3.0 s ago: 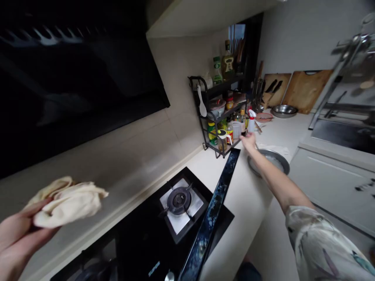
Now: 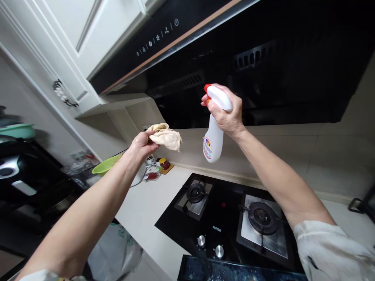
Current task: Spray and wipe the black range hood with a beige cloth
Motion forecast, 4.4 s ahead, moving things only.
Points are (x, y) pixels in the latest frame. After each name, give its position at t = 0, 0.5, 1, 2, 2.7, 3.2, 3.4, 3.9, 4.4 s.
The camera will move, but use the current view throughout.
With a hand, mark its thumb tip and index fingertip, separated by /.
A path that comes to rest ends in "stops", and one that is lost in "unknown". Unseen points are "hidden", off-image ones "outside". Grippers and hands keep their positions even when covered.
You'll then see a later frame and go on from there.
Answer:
beige cloth: (165, 137) (142, 141) (141, 143) hidden hidden hidden hidden (266, 167) (336, 127)
white spray bottle with red trigger: (215, 127) (177, 137) (178, 138) outside outside hidden outside hidden hidden
left hand: (156, 132)/(159, 126) (133, 136)/(136, 130) (133, 138)/(136, 131) unknown
right hand: (202, 100)/(204, 87) (161, 117)/(159, 106) (165, 118)/(163, 109) outside unknown

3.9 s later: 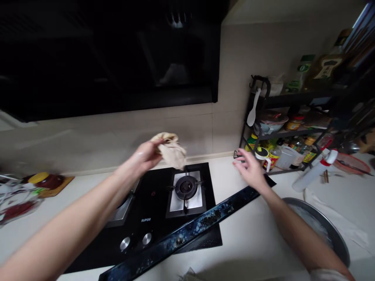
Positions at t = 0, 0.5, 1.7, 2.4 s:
beige cloth: (171, 149) (213, 107) (110, 45) (156, 26)
left hand: (165, 141)/(169, 136) (157, 164)/(163, 153) (56, 211)/(78, 207) (37, 221)/(65, 216)
right hand: (237, 162)/(239, 149) (211, 108)/(210, 107) (108, 63)/(113, 53) (160, 38)/(164, 22)

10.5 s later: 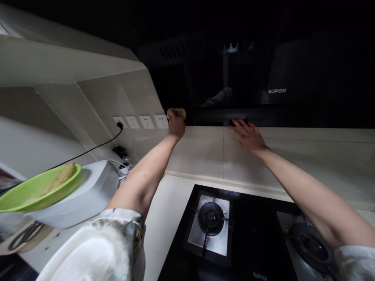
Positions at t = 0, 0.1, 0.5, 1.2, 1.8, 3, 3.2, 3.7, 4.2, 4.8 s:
beige cloth: (176, 114) (177, 113) (172, 116) (207, 110) (198, 114) (210, 106) (223, 107) (206, 110) (197, 111) (242, 108)
left hand: (182, 117)/(181, 112) (183, 116)/(182, 112) (176, 122)/(178, 118) (180, 94)/(193, 84) (177, 107)/(185, 104) (175, 98)/(189, 85) (195, 93)/(213, 81) (174, 106)/(190, 93) (172, 111)/(188, 86) (336, 77)/(352, 62)
right hand: (241, 136)/(228, 127) (242, 136)/(229, 127) (242, 137)/(227, 126) (243, 140)/(228, 127) (242, 141)/(228, 127) (242, 143)/(229, 126) (242, 143)/(229, 126) (244, 144)/(230, 126) (268, 170)/(250, 154) outside/(369, 201)

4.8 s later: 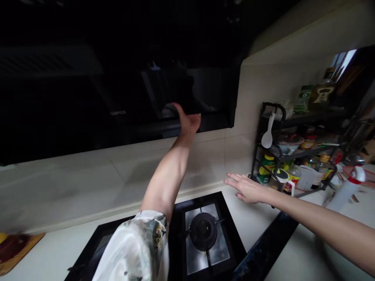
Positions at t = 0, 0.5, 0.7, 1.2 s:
beige cloth: (102, 132) (147, 124) (163, 121) (157, 131)
left hand: (170, 101)/(180, 91) (166, 103)/(183, 94) (143, 109)/(164, 103) (156, 132)/(157, 132)
right hand: (239, 194)/(224, 182) (248, 198)/(235, 186) (245, 198)/(232, 186) (212, 178)/(206, 164)

